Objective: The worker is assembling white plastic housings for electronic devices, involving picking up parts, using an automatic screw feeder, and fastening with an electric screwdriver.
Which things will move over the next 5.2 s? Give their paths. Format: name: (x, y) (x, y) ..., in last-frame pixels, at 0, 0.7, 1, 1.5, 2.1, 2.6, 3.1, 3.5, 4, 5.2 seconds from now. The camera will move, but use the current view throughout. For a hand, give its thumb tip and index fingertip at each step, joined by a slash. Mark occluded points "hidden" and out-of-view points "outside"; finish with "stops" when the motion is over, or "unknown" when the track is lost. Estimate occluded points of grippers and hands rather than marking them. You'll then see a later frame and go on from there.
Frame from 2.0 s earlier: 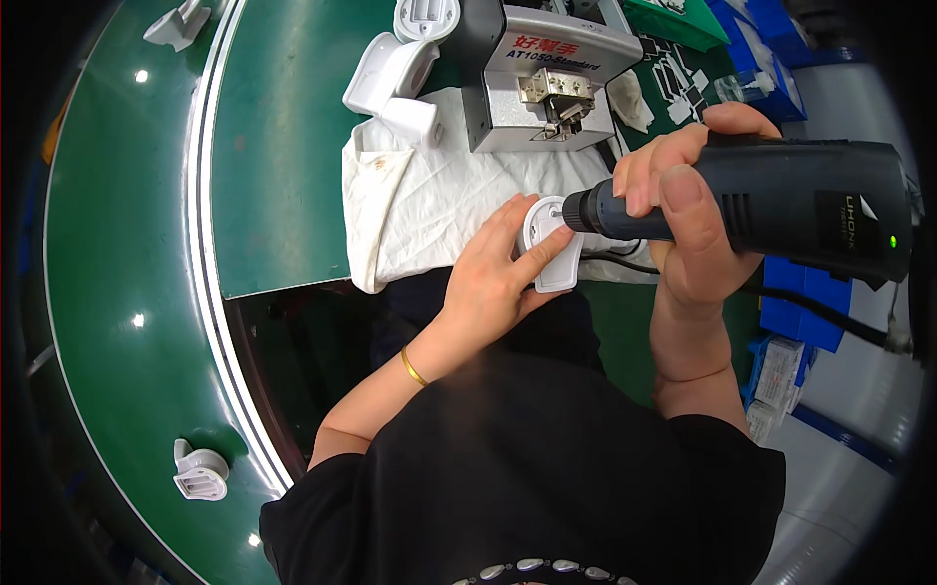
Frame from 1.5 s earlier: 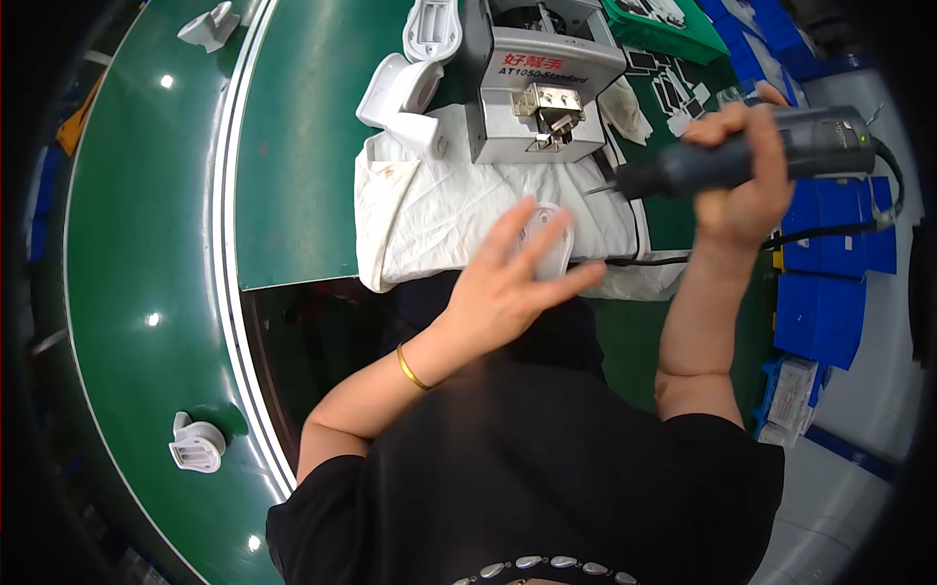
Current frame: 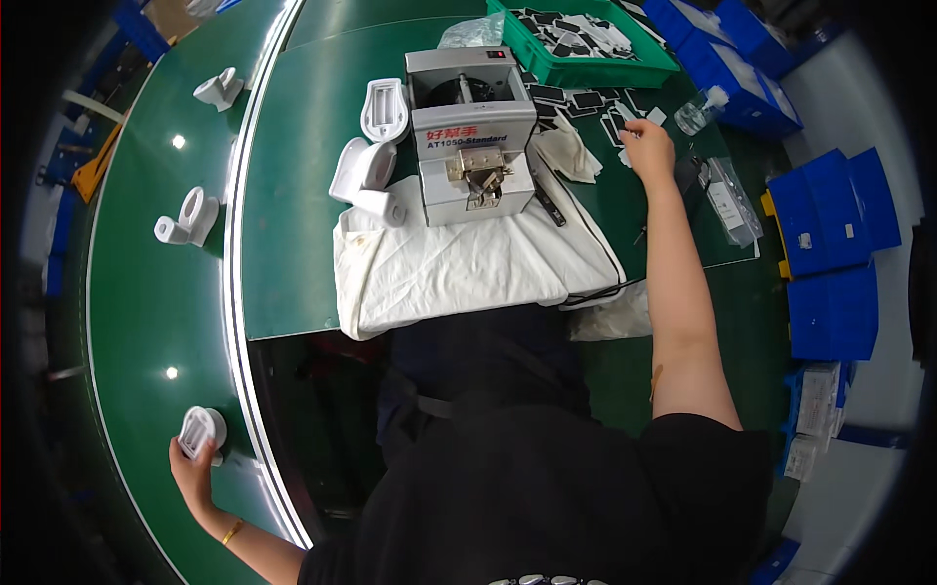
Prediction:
white plastic housing: (201, 433) (249, 262) (345, 68) (369, 73) (357, 104) (364, 105) (374, 72) (379, 68) (351, 107) (474, 288)
handful of black-and-white battery covers: hidden hidden hidden (568, 63) (610, 33) (567, 134) (574, 141) (574, 141) (574, 141) hidden
handful of black-and-white battery covers: hidden hidden hidden hidden hidden hidden (591, 44) (578, 50) (551, 43) (577, 117)
left hand: (210, 443)/(186, 425) (227, 323)/(206, 266) (270, 174)/(263, 131) (303, 171)/(297, 140) (318, 171)/(311, 141) (315, 173)/(309, 146) (311, 180)/(297, 159) (313, 173)/(301, 153) (323, 172)/(316, 148) (501, 349)/(453, 243)
right hand: (618, 134)/(627, 123) (538, 124)/(532, 106) (583, 53)/(611, 19) (558, 80)/(563, 48) (594, 39)/(600, 23) (593, 144)/(567, 117) (574, 29)/(603, 25) (554, 41)/(569, 27) (556, 57)/(549, 35) (613, 176)/(626, 172)

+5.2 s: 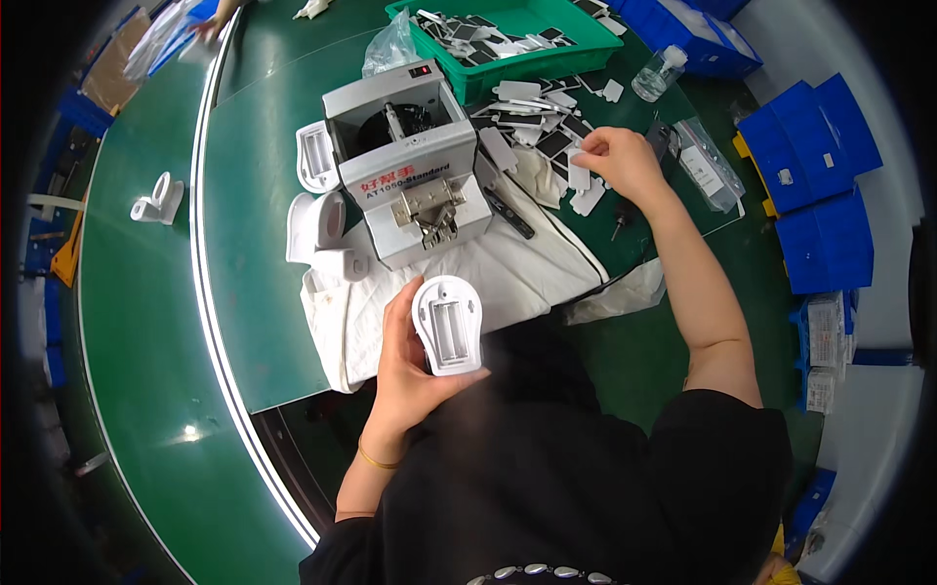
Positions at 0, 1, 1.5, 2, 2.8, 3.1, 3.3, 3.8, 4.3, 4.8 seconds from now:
dark electric screwdriver: (653, 149) (653, 149) (653, 149) (653, 149) (630, 142) (466, 120) (453, 110) (477, 131) (531, 260) (517, 262)
white plastic housing: (448, 325) (411, 359) (413, 361) (421, 353) (421, 340) (416, 344) (417, 343) (425, 345) (420, 349) (415, 350)
white battery cover: (578, 167) (464, 346) (463, 345) (473, 354) (461, 326) (459, 331) (463, 333) (473, 338) stops
left hand: (490, 378)/(419, 276) (487, 379)/(433, 290) (492, 382)/(437, 289) (468, 346)/(420, 272) (492, 362)/(423, 279) (489, 364)/(441, 295) (489, 364)/(457, 302) (490, 362)/(474, 311) stops
right hand: (577, 160)/(591, 152) (477, 332)/(458, 311) (480, 320)/(460, 304) (473, 337)/(467, 242) (630, 123)/(614, 93) (481, 122)/(492, 7) (415, 160)/(435, 44) (432, 128)/(432, 64) (446, 278)/(448, 170) (435, 283)/(426, 194)

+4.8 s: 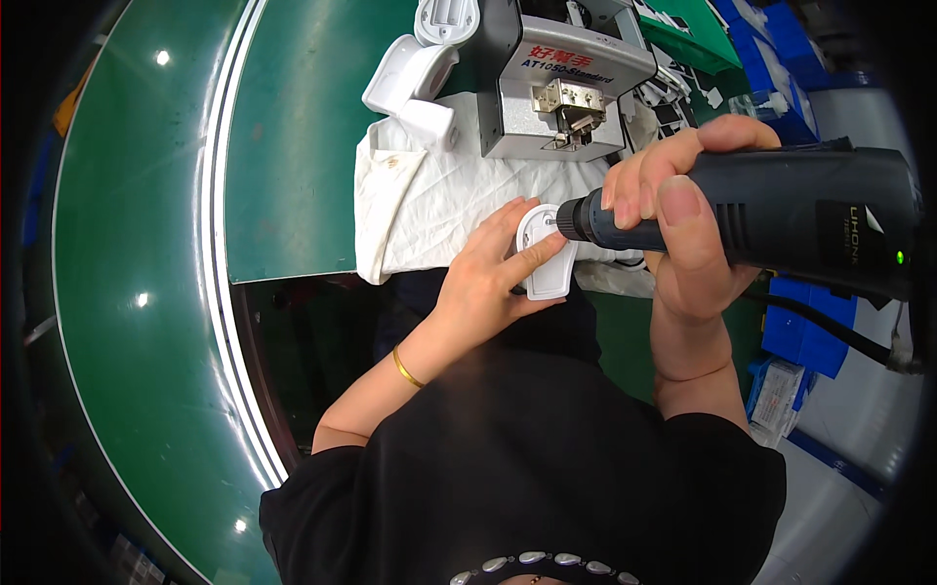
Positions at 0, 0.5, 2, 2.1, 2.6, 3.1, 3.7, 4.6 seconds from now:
dark electric screwdriver: (747, 209) (735, 179) (744, 175) stops
white plastic housing: (546, 252) (552, 256) (171, 84) stops
white plastic housing: (410, 89) (410, 89) (421, 88) (431, 98) (436, 145) (520, 226) (529, 243) (544, 243)
white battery cover: hidden hidden (661, 121) (659, 125) (692, 144) (568, 239) (638, 200) (560, 269)
left hand: (547, 294)/(564, 238) (547, 294)/(564, 238) (416, 79)/(383, 81) (423, 96)/(390, 84) (427, 172)/(414, 139) (492, 256)/(457, 156) (525, 272)/(510, 171) (539, 261)/(530, 184)
right hand: (662, 186)/(701, 101) (645, 170)/(677, 107) (661, 123)/(664, 115) (654, 130)/(657, 109) (701, 140)/(698, 114) (595, 212)/(570, 198) (649, 180)/(649, 127) (573, 271)/(579, 227)

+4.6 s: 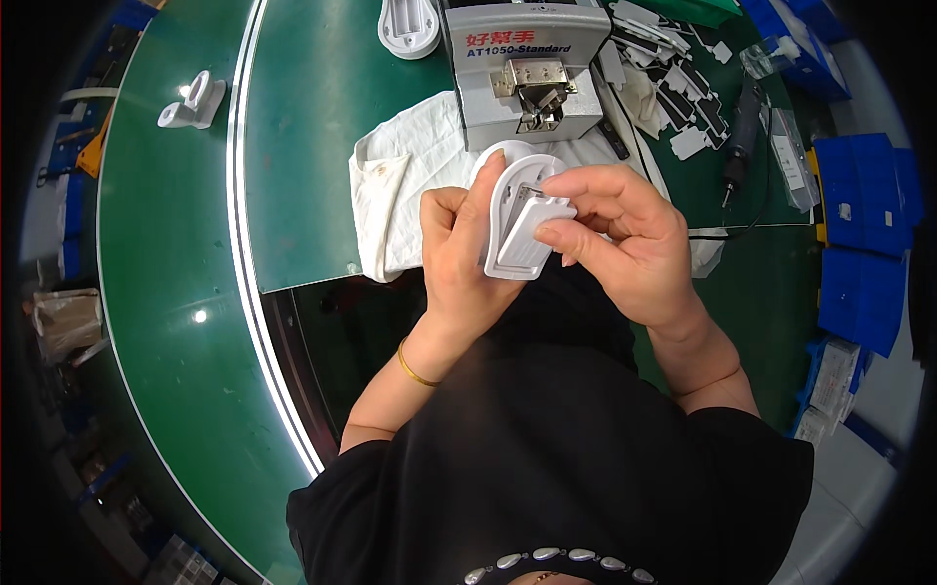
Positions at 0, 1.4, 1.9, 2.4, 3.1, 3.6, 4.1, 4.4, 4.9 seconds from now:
dark electric screwdriver: (744, 135) (754, 141) (681, 107) (561, 32) (563, 287) (479, 298) (706, 304) (767, 124) (733, 108)
white plastic housing: (520, 209) (546, 295) (535, 287) (520, 261) (522, 266) (522, 265) (522, 265) (487, 274) (170, 213)
white battery cover: (533, 233) (543, 284) (543, 278) (538, 267) (545, 272) (539, 266) (534, 260) hidden hidden
left hand: (534, 232)/(499, 154) (567, 330)/(493, 203) (561, 311)/(537, 237) (544, 294)/(548, 244) (551, 298)/(552, 247) unknown
right hand: (549, 234)/(545, 188) (751, 121)/(743, 118) (681, 139)/(705, 47) (537, 15)/outside (581, 223)/(603, 109) (557, 210)/(572, 120) (681, 129)/(692, 77) (744, 96)/(753, 96) (721, 88)/(724, 85)

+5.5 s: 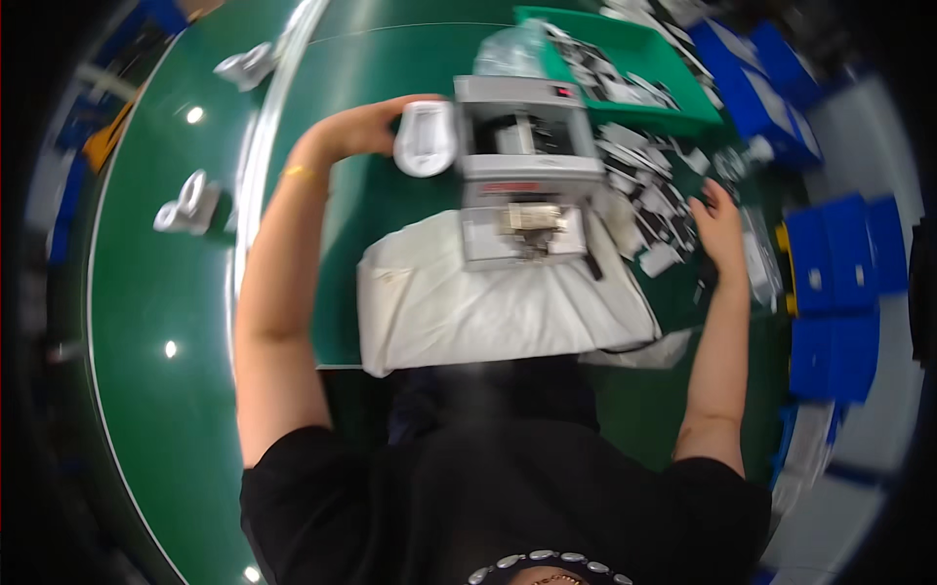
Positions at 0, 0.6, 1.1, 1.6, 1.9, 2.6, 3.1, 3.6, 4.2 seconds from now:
dark electric screwdriver: (712, 256) (712, 256) (712, 256) (712, 256) (712, 256) (712, 256) (718, 234) (729, 250) (546, 326)
white plastic housing: (425, 137) (416, 186) (377, 266) (503, 362) (504, 377) (529, 392) (527, 399) (523, 403) (499, 396)
white battery cover: hidden (666, 195) (681, 218) (513, 381) (504, 385) (527, 388) (525, 390) (526, 397) (508, 394)
left hand: (399, 153)/(442, 100) (392, 215)/(416, 148) (406, 272)/(331, 218) (513, 353)/(480, 306) (518, 359)/(482, 319) (547, 417)/(494, 312) (542, 417)/(480, 332) (536, 425)/(510, 356) (512, 414)/(517, 379)
right hand: (692, 200)/(706, 181) (671, 205)/(673, 188) (710, 225)/(711, 200) (538, 367)/(542, 334) (536, 365)/(530, 332) (539, 374)/(556, 283) (705, 208)/(727, 206) (747, 209)/(748, 161) (502, 283)/(575, 148)

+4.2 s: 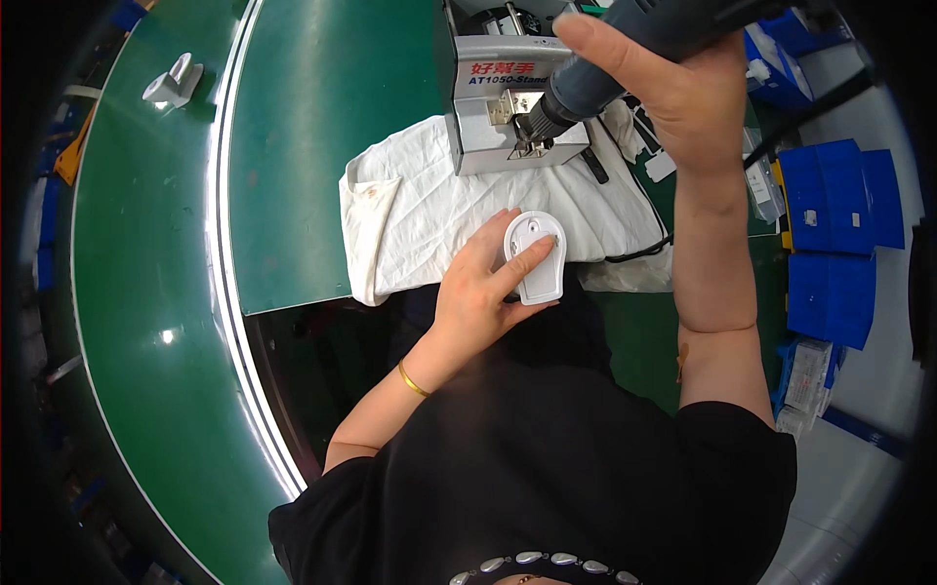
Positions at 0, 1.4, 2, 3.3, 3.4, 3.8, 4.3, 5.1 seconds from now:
dark electric screwdriver: (644, 41) (693, 182) (708, 159) (726, 134) (724, 136) (716, 148) stops
white plastic housing: (534, 257) (531, 259) (537, 255) (164, 132) stops
left hand: (539, 298)/(551, 241) (539, 300)/(548, 245) (545, 295)/(556, 239) (194, 195)/(168, 204) (195, 221)/(172, 221) (311, 238)/(284, 205) (412, 186)/(408, 147) (405, 158)/(396, 119)
right hand: (584, 35)/outside (602, 172)/(633, 87) (618, 157)/(641, 83) (697, 110)/(711, 102) (684, 114)/(689, 97) (588, 181)/(591, 158) (554, 205)/(566, 161) (496, 148)/(550, 84)

